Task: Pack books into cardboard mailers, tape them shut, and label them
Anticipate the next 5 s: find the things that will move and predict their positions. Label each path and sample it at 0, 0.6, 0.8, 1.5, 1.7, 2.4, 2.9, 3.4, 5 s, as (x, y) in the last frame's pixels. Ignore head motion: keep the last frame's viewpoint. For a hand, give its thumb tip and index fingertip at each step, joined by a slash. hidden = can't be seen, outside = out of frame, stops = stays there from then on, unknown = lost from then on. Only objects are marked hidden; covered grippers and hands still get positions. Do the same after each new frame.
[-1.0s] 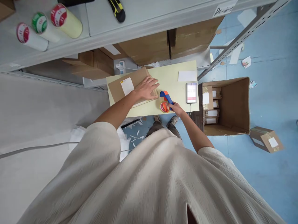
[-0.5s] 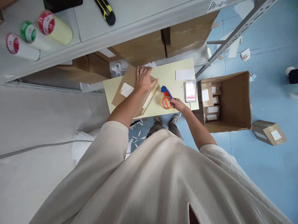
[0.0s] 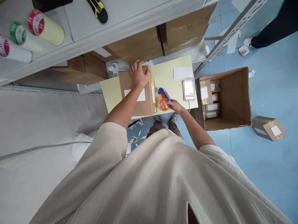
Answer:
brown cardboard mailer: (136, 93) (137, 92) (137, 91) (131, 86) (130, 87) (129, 85) (128, 85) (125, 87) (131, 91)
left hand: (151, 70)/(147, 62) (154, 93)/(156, 79) (154, 91)/(155, 75) (144, 70)/(138, 66) (152, 80)/(146, 72) (155, 81)/(152, 66) (151, 70)/(146, 59) (151, 87)/(149, 74) (149, 78)/(146, 69)

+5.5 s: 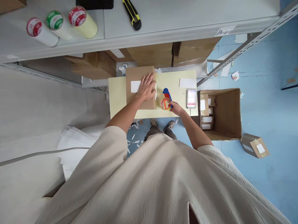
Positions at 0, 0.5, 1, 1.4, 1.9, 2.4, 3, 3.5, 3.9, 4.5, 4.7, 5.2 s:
brown cardboard mailer: (141, 88) (141, 85) (141, 84) (141, 83) (137, 83) (134, 84) (133, 84) (134, 87) (133, 92) stops
blue and orange tape dispenser: (166, 99) (166, 100) (168, 106) (169, 103) (171, 103) (166, 104) (161, 104) (167, 102) (172, 87) (184, 43) (193, 12) (193, 5)
left hand: (157, 91)/(159, 82) (158, 82)/(159, 73) (161, 80)/(158, 71) (162, 94)/(164, 87) (159, 83)/(158, 76) (156, 80)/(154, 73) (157, 81)/(155, 74) (158, 80)/(154, 73) (145, 85)/(144, 78) (139, 92)/(141, 83) stops
right hand: (165, 101)/(169, 103) (164, 103)/(168, 105) (167, 108)/(169, 108) (168, 105)/(171, 107) (170, 107)/(173, 109) unknown

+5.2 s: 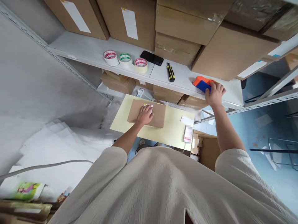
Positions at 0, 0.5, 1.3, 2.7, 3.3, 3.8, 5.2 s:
left hand: (153, 114)/(154, 108) (138, 106)/(140, 100) (135, 101)/(135, 95) (147, 111)/(149, 106) (175, 124)/(178, 123) (176, 128)/(179, 128) (176, 129)/(178, 129)
right hand: (206, 90)/(207, 84) (163, 108)/(166, 105) (165, 108)/(171, 105) (176, 123)/(176, 121) (182, 122)/(184, 119) (184, 123)/(184, 120) (184, 121)/(190, 118)

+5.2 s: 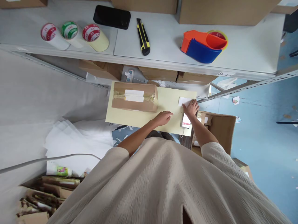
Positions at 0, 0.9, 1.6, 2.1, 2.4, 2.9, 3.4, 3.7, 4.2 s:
white adhesive label: (185, 102) (182, 100) (174, 99) (171, 100) (176, 100) (152, 97) (122, 106) (110, 108) (99, 112)
left hand: (169, 117)/(174, 116) (176, 103)/(177, 101) (167, 98)/(168, 100) (164, 99)/(166, 101) (169, 100)/(170, 101) (145, 94)/(146, 94) (124, 101)/(124, 102) (114, 103)/(113, 106) (104, 105)/(108, 108)
right hand: (183, 103)/(191, 99) (188, 95)/(188, 94) (181, 98)/(181, 100) (180, 98)/(182, 100) (179, 96)/(181, 99) (173, 96)/(173, 98) (123, 102)/(127, 97) (109, 106)/(116, 104) (97, 110)/(108, 109)

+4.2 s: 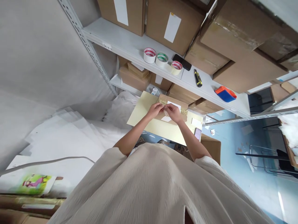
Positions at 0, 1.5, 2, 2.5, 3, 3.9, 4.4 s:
white adhesive label: (165, 108) (156, 98) (156, 96) (170, 101) (173, 107) stops
left hand: (165, 104)/(163, 108) (118, 100)/(116, 97) (138, 100)/(136, 98) (163, 100)/(162, 99) (165, 106)/(167, 104) (166, 106)/(167, 105) (168, 109)/(172, 105)
right hand: (164, 106)/(164, 108) (159, 95)/(161, 99) (163, 96)/(164, 100) (176, 105)/(177, 105) (179, 109)/(178, 110) (179, 112)/(176, 112) (174, 110)/(174, 106)

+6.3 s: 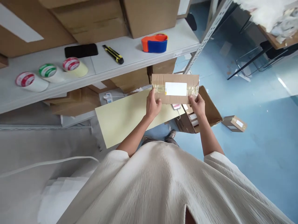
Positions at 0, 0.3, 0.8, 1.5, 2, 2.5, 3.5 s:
brown cardboard mailer: (175, 89) (203, 93) (206, 112) (196, 115) (197, 119) (195, 120) (188, 122)
white adhesive label: (176, 89) (207, 92) (209, 110) (198, 111) (199, 117) (197, 118) (189, 120)
left hand: (160, 98)/(156, 87) (189, 97)/(189, 86) (198, 106)/(199, 100) (192, 108)/(191, 104) (195, 112)/(195, 108) (194, 113)/(193, 109) (188, 117)/(188, 111)
right hand: (193, 95)/(194, 95) (217, 100)/(216, 101) (213, 119)/(215, 121) (203, 116)/(210, 118) (201, 125)/(206, 127) (195, 120)/(201, 121) (185, 124)/(193, 121)

